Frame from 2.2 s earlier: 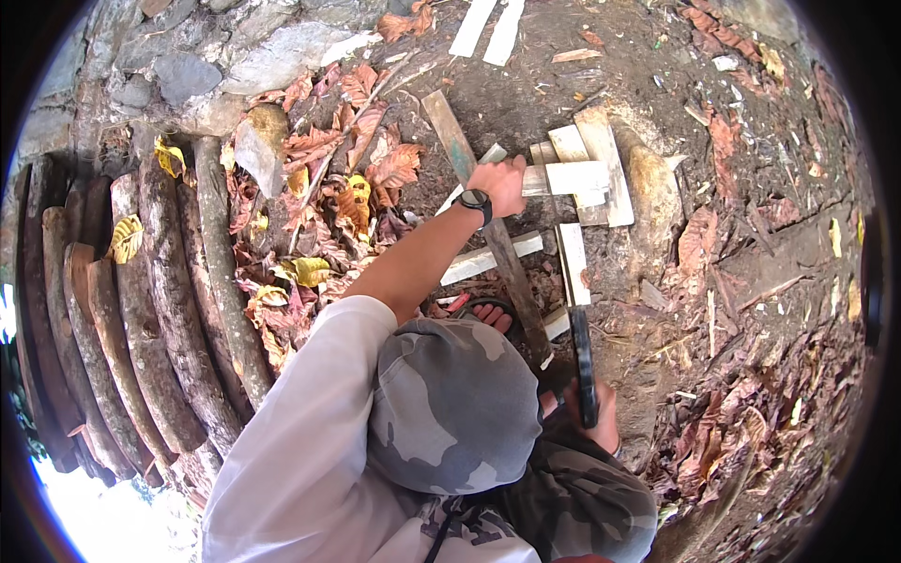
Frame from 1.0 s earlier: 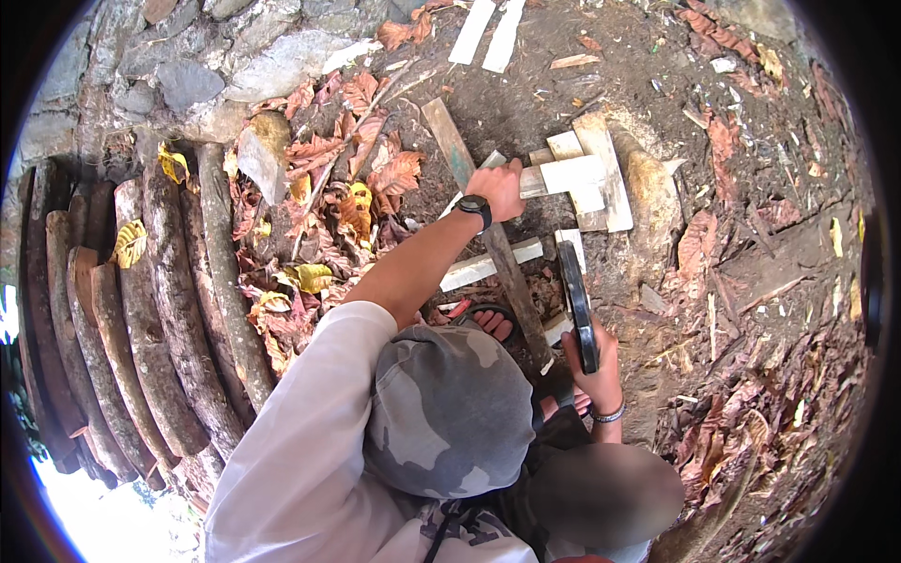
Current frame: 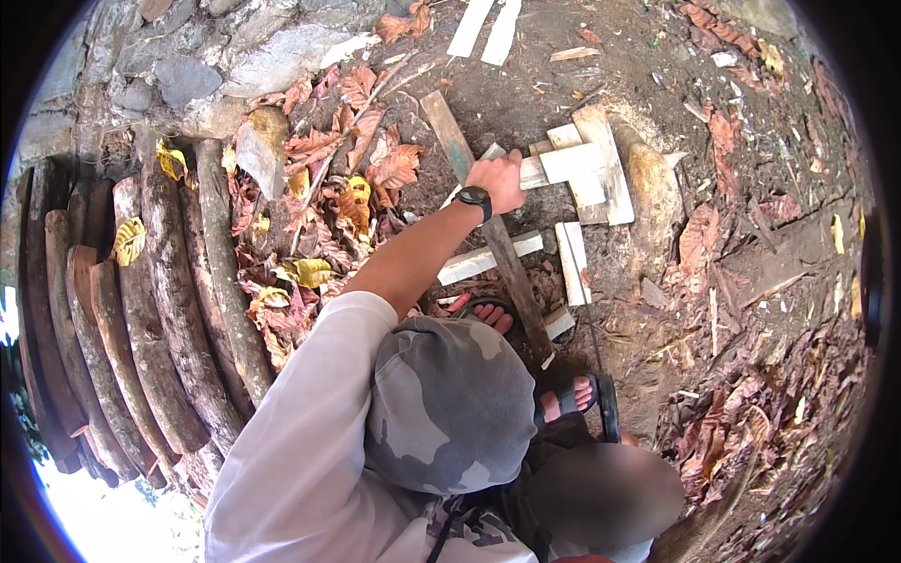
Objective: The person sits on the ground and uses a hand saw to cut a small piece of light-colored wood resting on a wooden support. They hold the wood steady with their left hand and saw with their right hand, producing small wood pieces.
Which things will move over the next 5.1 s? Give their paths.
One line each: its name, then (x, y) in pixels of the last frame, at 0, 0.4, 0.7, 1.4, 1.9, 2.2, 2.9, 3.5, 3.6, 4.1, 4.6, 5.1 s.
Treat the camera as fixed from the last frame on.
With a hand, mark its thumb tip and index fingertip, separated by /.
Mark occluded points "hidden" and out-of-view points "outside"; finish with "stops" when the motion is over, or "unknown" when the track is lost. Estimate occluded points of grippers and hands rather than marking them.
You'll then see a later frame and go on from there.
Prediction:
hand saw with black handle: (593, 335) (579, 281) (597, 316) (588, 294) (603, 327) (568, 244) (574, 260) (593, 301) (574, 241) (590, 311) (567, 248) (565, 246)
right hand: (595, 436)/(601, 438) (583, 385)/(590, 385) (597, 424)/(602, 421) (595, 408)/(600, 408) (604, 437)/(613, 438) (581, 359)/(588, 363) (575, 370)/(584, 370) (595, 409)/(603, 414) (580, 349)/(589, 355) (588, 419)/(592, 419) (564, 362)/(571, 362) (563, 358)/(579, 356)

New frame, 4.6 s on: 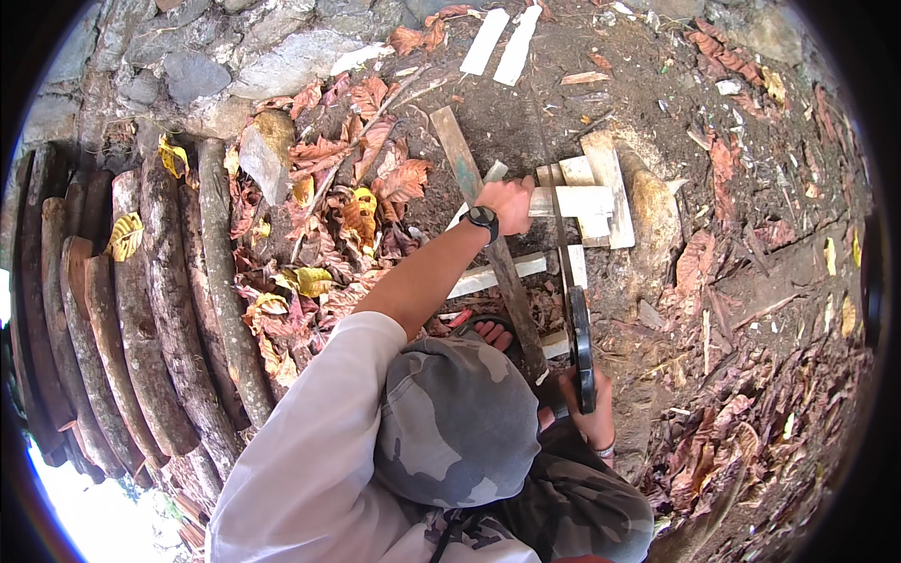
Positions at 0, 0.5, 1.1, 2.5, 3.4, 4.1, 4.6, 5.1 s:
hand saw with black handle: (567, 267) (565, 266) (592, 352) (586, 334) (556, 245) (558, 252) (561, 252) (573, 302)
short pale wood piece: (558, 201) (551, 196) (552, 193) (550, 189) (548, 193) (548, 194) (541, 182) (552, 194)
right hand: (562, 378)/(569, 378) (561, 374)/(577, 372) (586, 450)/(598, 451) (586, 442)/(593, 439) (561, 356)/(572, 356) (564, 364)/(572, 361) (575, 360)/(586, 363) (575, 416)/(584, 419)

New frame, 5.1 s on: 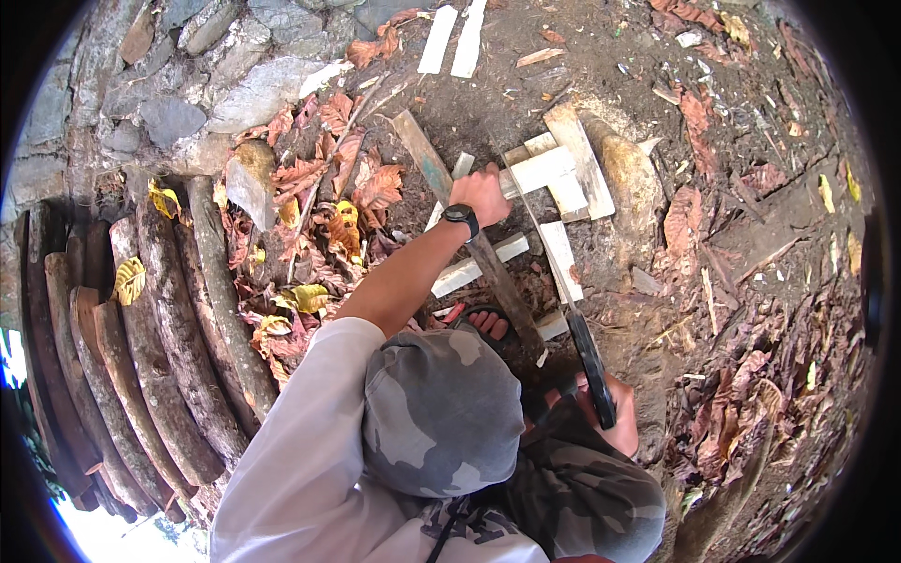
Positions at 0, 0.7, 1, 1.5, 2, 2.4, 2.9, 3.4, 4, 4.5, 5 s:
hand saw with black handle: (559, 279) (546, 247) (568, 291) (545, 237) (537, 236) (579, 324) (559, 278) (536, 238) (531, 220) (546, 247) (568, 305)
right hand: (578, 393)/(589, 396) (565, 357)/(573, 351) (584, 404)/(590, 394) (566, 349)/(580, 348) (560, 343)/(570, 339) (597, 436)/(601, 427) (580, 391)/(588, 387) (559, 346)/(569, 342) (553, 325)/(564, 321) (570, 353)/(577, 349) (585, 417)/(591, 411)

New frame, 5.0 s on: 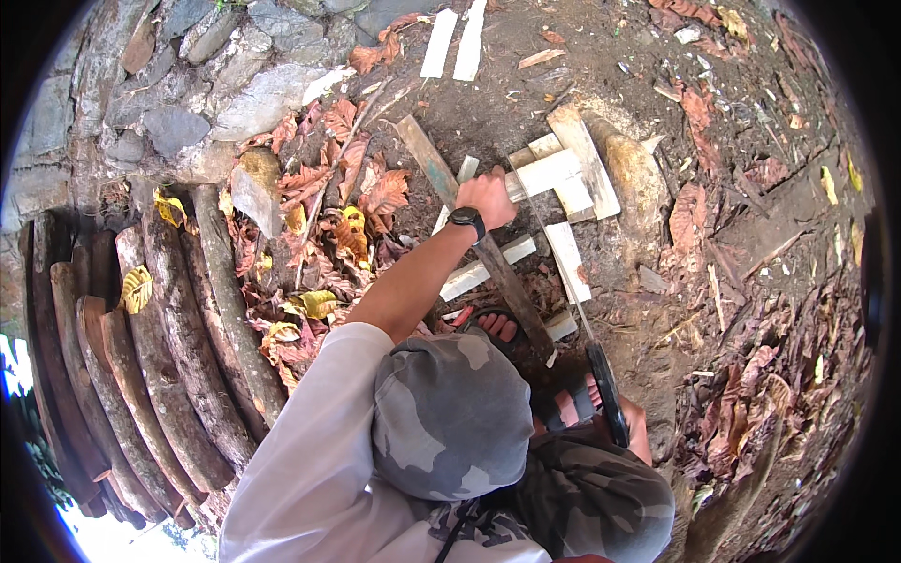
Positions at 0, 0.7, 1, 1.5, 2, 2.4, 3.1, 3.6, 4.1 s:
hand saw with black handle: (579, 307) (566, 276) (557, 265) (543, 225) (561, 267) (586, 320) (577, 313) (572, 298) (542, 237)
right hand: (596, 418)/(602, 413) (586, 391)/(595, 386) (575, 376)/(585, 373) (566, 324)/(575, 320) (580, 372)/(587, 368) (593, 421)/(599, 412) (593, 415)/(596, 411) (586, 402)/(594, 401) (562, 348)/(570, 342)

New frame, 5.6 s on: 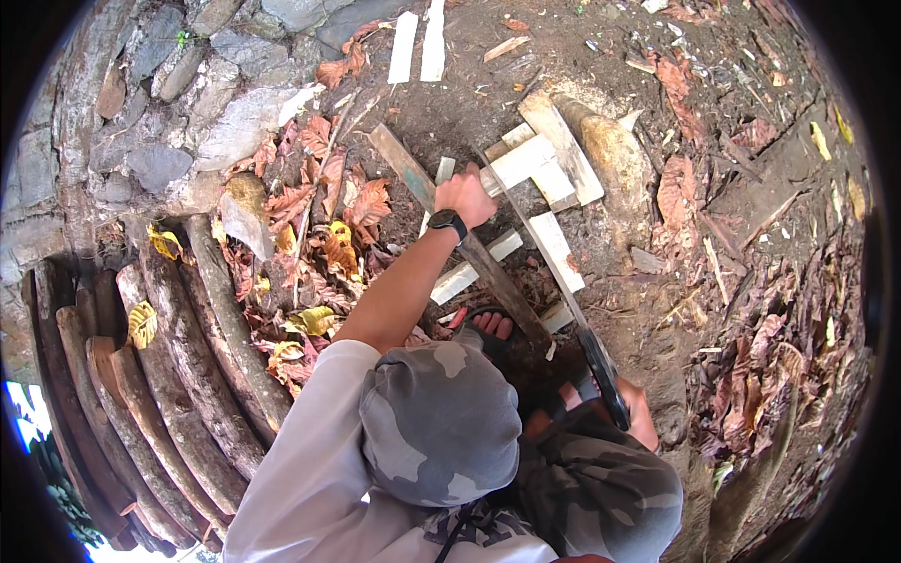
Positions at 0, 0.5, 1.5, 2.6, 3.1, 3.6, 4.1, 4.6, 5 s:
hand saw with black handle: (567, 293) (540, 259) (560, 268) (587, 291) (561, 279) (554, 271) (549, 264) (553, 260) (557, 262)
short pale wood piece: (508, 169) (505, 170) (508, 167) (524, 184) (513, 178) (502, 166) (498, 163) stops
left hand: (492, 200)/(470, 178) (489, 201)/(467, 179) (491, 198)/(474, 177) (500, 208)/(488, 192) (497, 205)/(479, 178) (486, 197)/(478, 185) (484, 194)/(483, 187) (477, 191)/(479, 188) (480, 191)/(473, 189)
right hand: (591, 399)/(598, 394) (571, 364)/(575, 356) (596, 384)/(598, 375) (603, 377)/(609, 356) (600, 393)/(612, 375) (591, 374)/(603, 359) (587, 366)/(597, 352) (587, 357)/(599, 346) (588, 356)/(599, 345)

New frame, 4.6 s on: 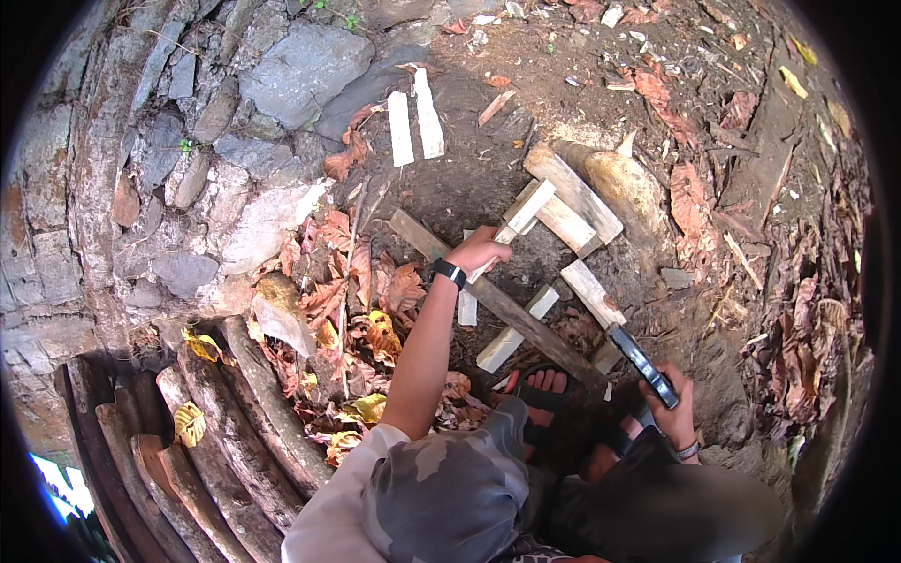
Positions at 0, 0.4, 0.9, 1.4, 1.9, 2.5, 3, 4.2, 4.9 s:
hand saw with black handle: (591, 304) (595, 305) (588, 290) (614, 276) (617, 286) (615, 284) (616, 287) (628, 295) (599, 313)
short pale wood piece: (514, 225) (515, 225) (517, 223) (513, 227) (515, 223) (514, 222) (516, 221) (532, 227) (533, 226)
left hand: (505, 255)/(506, 253) (507, 255)/(500, 254) (513, 253)/(505, 254) (514, 254)/(504, 254) (509, 254)/(504, 254) (509, 253)/(501, 252) (510, 253)/(504, 253) (526, 257)/(504, 244) (528, 257)/(504, 245)
right hand: (643, 388)/(653, 373) (644, 386)/(653, 372) (659, 397)/(666, 387) (663, 387)/(666, 380) (665, 387)/(665, 382) (659, 382)/(662, 378) (659, 380)/(662, 380) (673, 404)/(679, 398) (656, 407)/(656, 404)

